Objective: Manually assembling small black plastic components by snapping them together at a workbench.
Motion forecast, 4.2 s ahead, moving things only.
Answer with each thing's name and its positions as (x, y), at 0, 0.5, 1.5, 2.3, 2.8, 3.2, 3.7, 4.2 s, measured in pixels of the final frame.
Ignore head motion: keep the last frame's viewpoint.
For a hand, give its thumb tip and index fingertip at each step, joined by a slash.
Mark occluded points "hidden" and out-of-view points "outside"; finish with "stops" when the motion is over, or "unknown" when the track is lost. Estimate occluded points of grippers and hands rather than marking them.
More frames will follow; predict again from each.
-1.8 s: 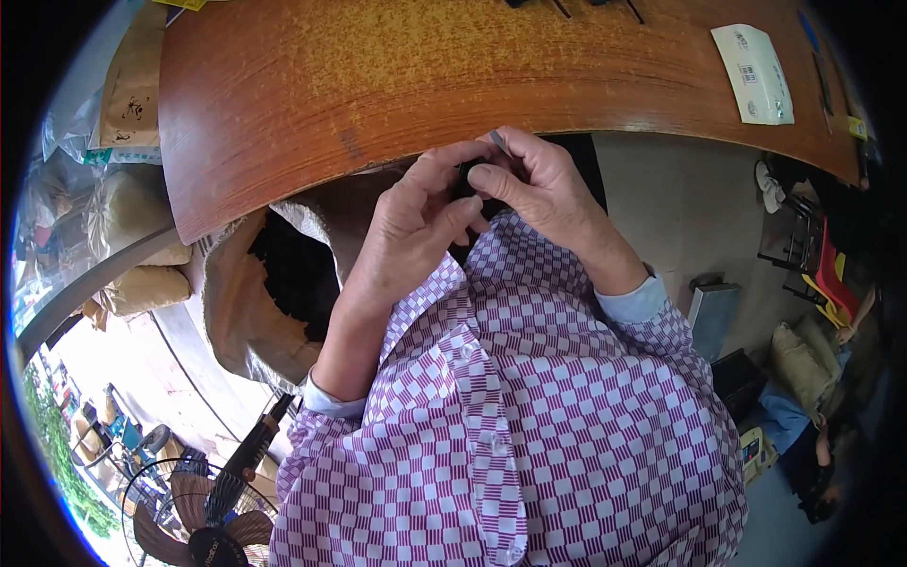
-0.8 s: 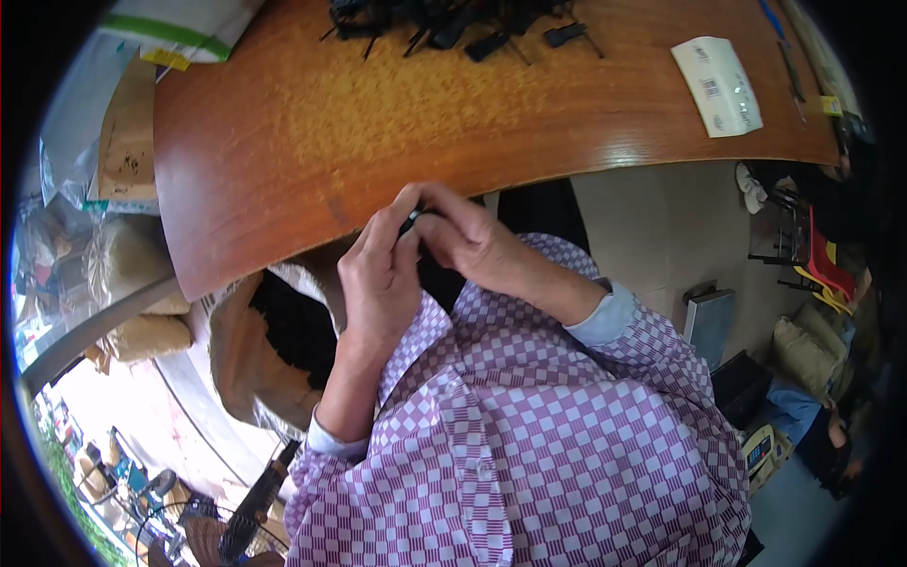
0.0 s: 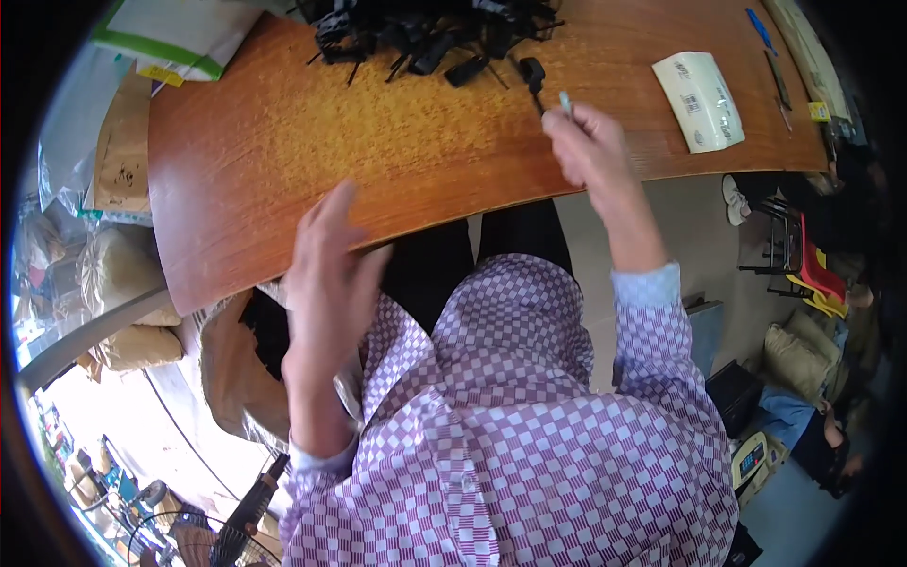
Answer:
small metal blade tool: (565, 103) (444, 205) (406, 202) (450, 185) (415, 185) (429, 186) (434, 200) (513, 74)
black plastic component: (531, 72) (405, 210) (401, 198) (364, 199) (383, 228) (400, 220) (423, 198) (403, 217)
left hand: (374, 252)/(347, 189) (421, 242)/(416, 173) (400, 216)/(398, 176) (356, 207)/(355, 169) (378, 234)/(378, 190) (415, 236)/(409, 184) (426, 214)/(423, 183) (396, 176)/(403, 192)
right hand: (548, 117)/(551, 131) (437, 221)/(437, 242) (412, 204)/(398, 178) (426, 208)/(414, 196) (396, 218)/(400, 221) (411, 219)/(414, 224) (441, 205)/(433, 210) (488, 100)/(513, 88)

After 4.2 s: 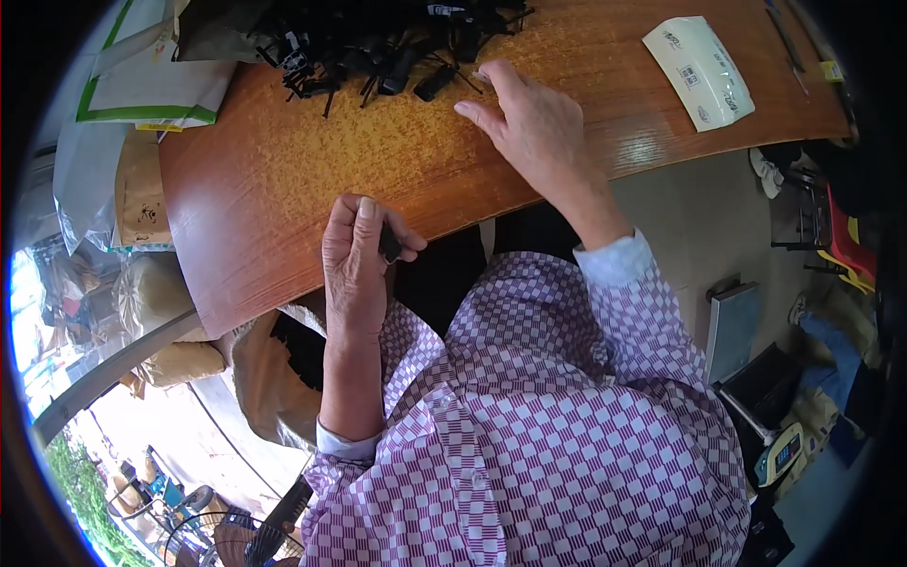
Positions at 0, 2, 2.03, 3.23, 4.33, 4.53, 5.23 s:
black plastic component: (387, 241) (332, 199) (318, 196) (305, 210) (306, 212) (306, 202) (309, 215)
left hand: (374, 203)/(386, 216) (356, 190)/(334, 165) (336, 190)/(310, 168) (315, 203)/(289, 179) (319, 202)/(296, 181) (319, 191)/(298, 172) (311, 217)/(290, 182)
right hand: (458, 109)/(485, 91) (451, 159)/(452, 142) (469, 146)/(472, 129) (564, 100)/(578, 105) (572, 98)/(581, 100) (577, 85)/(585, 89) (523, 142)/(516, 128)

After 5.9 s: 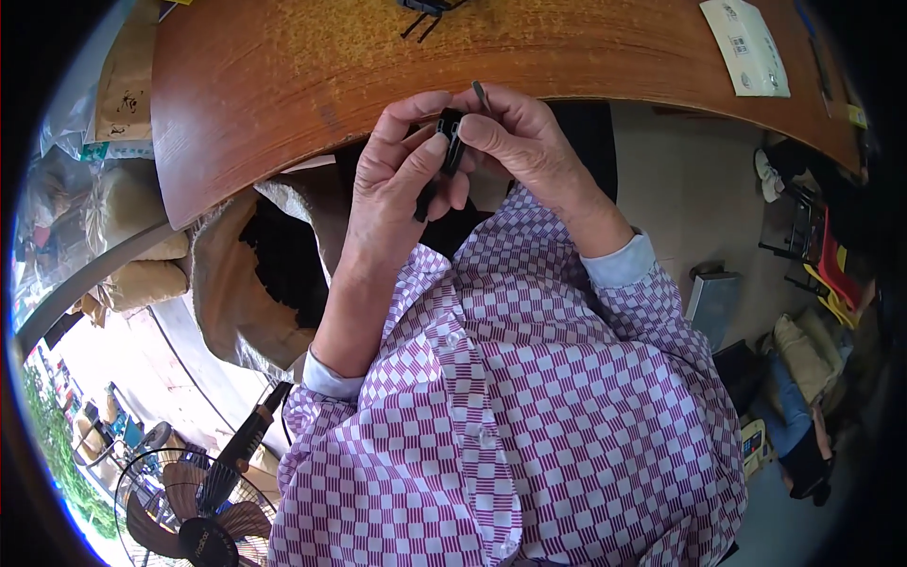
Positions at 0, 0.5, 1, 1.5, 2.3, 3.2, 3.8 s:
small metal blade tool: (480, 96) (497, 102) (454, 123) (384, 147) hidden (448, 85) (435, 86)
black plastic component: (446, 142) (464, 128) (450, 118) (382, 147) hidden hidden hidden
black plastic component: (421, 4) (421, 4) (421, 4) (421, 4) (424, 30) (439, 77) (432, 82)
left hand: (436, 136)/(448, 102) (468, 152)/(468, 112) (451, 139)/(443, 95) (370, 168)/(371, 130) (425, 57)/(403, 25) (448, 102)/(434, 56) (433, 96)/(432, 58)
right hand: (463, 123)/(446, 119) (492, 117)/(470, 115) (465, 118)/(440, 101) (387, 152)/(371, 113) (461, 54)/(460, 40) (454, 80)/(436, 69) (444, 87)/(423, 75)

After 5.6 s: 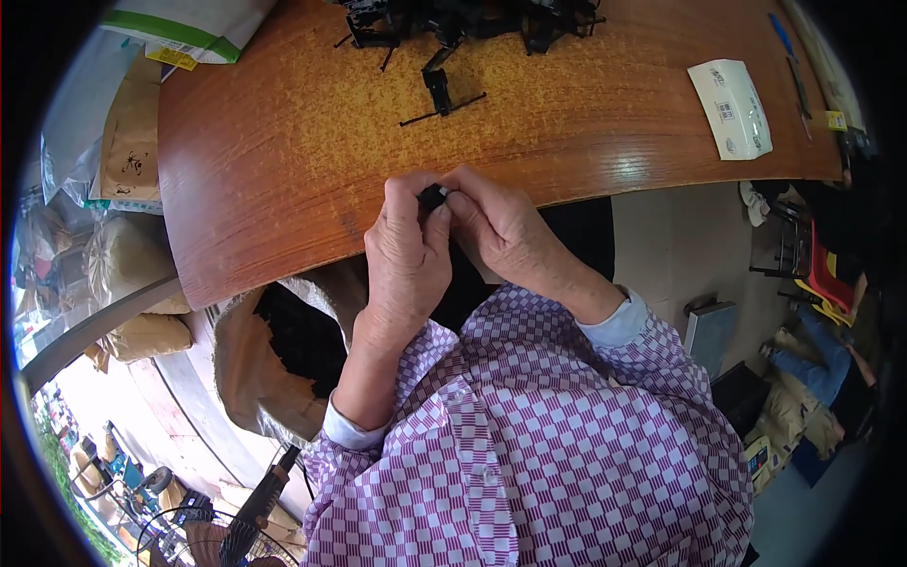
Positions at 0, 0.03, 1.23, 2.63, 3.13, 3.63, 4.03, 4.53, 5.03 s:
small metal blade tool: (444, 191) (442, 190) (492, 200) (478, 175) (456, 190) (395, 232) (367, 241) hidden hidden
black plastic component: (438, 91) (438, 91) (421, 202) (422, 225) (431, 238) (388, 229) (361, 246) hidden hidden
black plastic component: hidden hidden hidden hidden hidden hidden hidden (538, 2) (414, 152)
left hand: (440, 208)/(429, 181) (439, 207)/(428, 182) (440, 212)/(419, 172) (416, 213)/(422, 165) (442, 254)/(433, 205) (398, 248)/(381, 206) (363, 260)/(361, 225) (263, 328)/(252, 306) (424, 180)/(396, 143)
right hand: (452, 200)/(442, 201) (451, 198)/(440, 198) (481, 217)/(473, 199) (458, 207)/(444, 192) (435, 233)/(434, 213) (402, 232)/(379, 207) (374, 245)/(357, 216) (547, 20)/outside (442, 161)/(448, 140)

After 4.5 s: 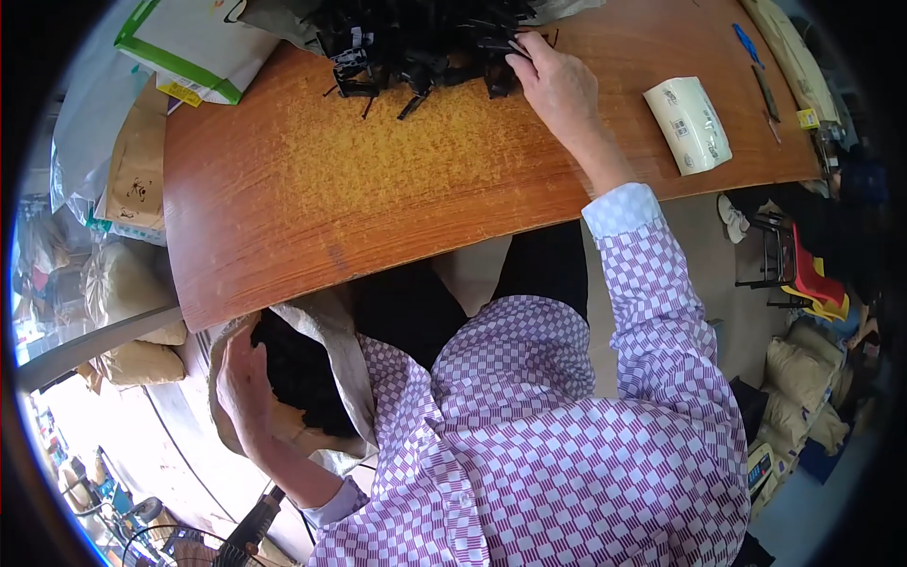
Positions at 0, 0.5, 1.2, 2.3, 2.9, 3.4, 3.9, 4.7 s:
small metal blade tool: hidden hidden hidden (422, 235) (436, 218) (434, 221) (422, 245) (430, 125)
black plastic component: (499, 47) (386, 193) (386, 232) (415, 242) (372, 253) (414, 263) (419, 237) (393, 255)
left hand: (254, 354)/(245, 334) (393, 216)/(373, 185) (387, 235)/(382, 210) (421, 255)/(413, 230) (363, 256)/(368, 209) (418, 280)/(415, 232) (418, 258)/(412, 219) (382, 248)/(392, 224)
right hand: (508, 63)/(522, 39) (411, 200)/(415, 181) (411, 243)/(407, 232) (425, 245)/(425, 246) (415, 243)/(405, 237) (417, 265)/(410, 246) (436, 242)/(410, 225) (500, 104)/(497, 77)

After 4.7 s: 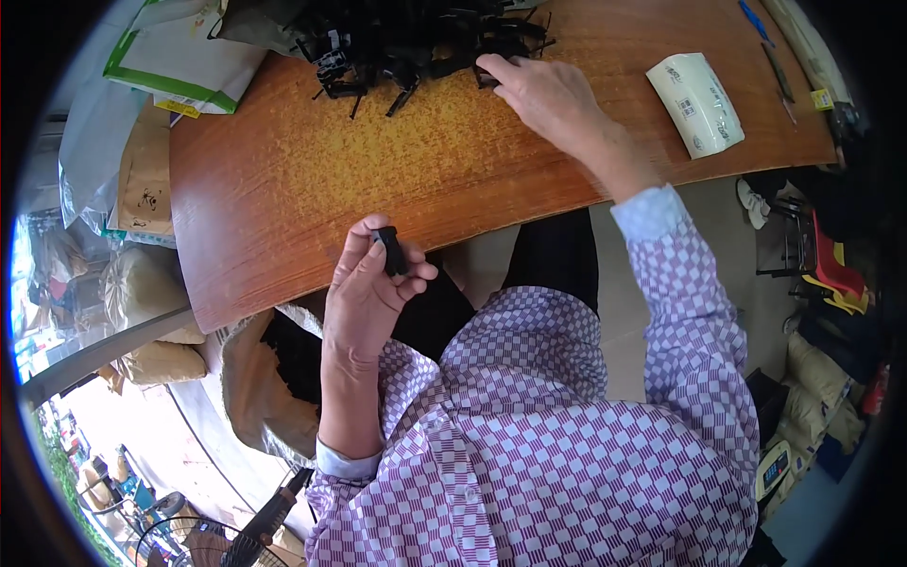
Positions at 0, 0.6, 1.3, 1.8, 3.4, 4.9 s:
small metal blade tool: (418, 119) (421, 43) (366, 138) (377, 197) (385, 185) hidden
black plastic component: (390, 251) (386, 280) (354, 175) (368, 194) (376, 228) (274, 341)
left hand: (378, 244)/(387, 221) (375, 243)/(382, 230) (372, 192)/(351, 167) (384, 207)/(365, 177) (375, 237)/(362, 198) (285, 333)/(278, 321)
right hand: (493, 92)/(488, 65) (405, 69)/(429, 80) (354, 157)/(357, 169) (378, 193)/(373, 174) (374, 208)/(374, 214) (477, 152)/(501, 119)

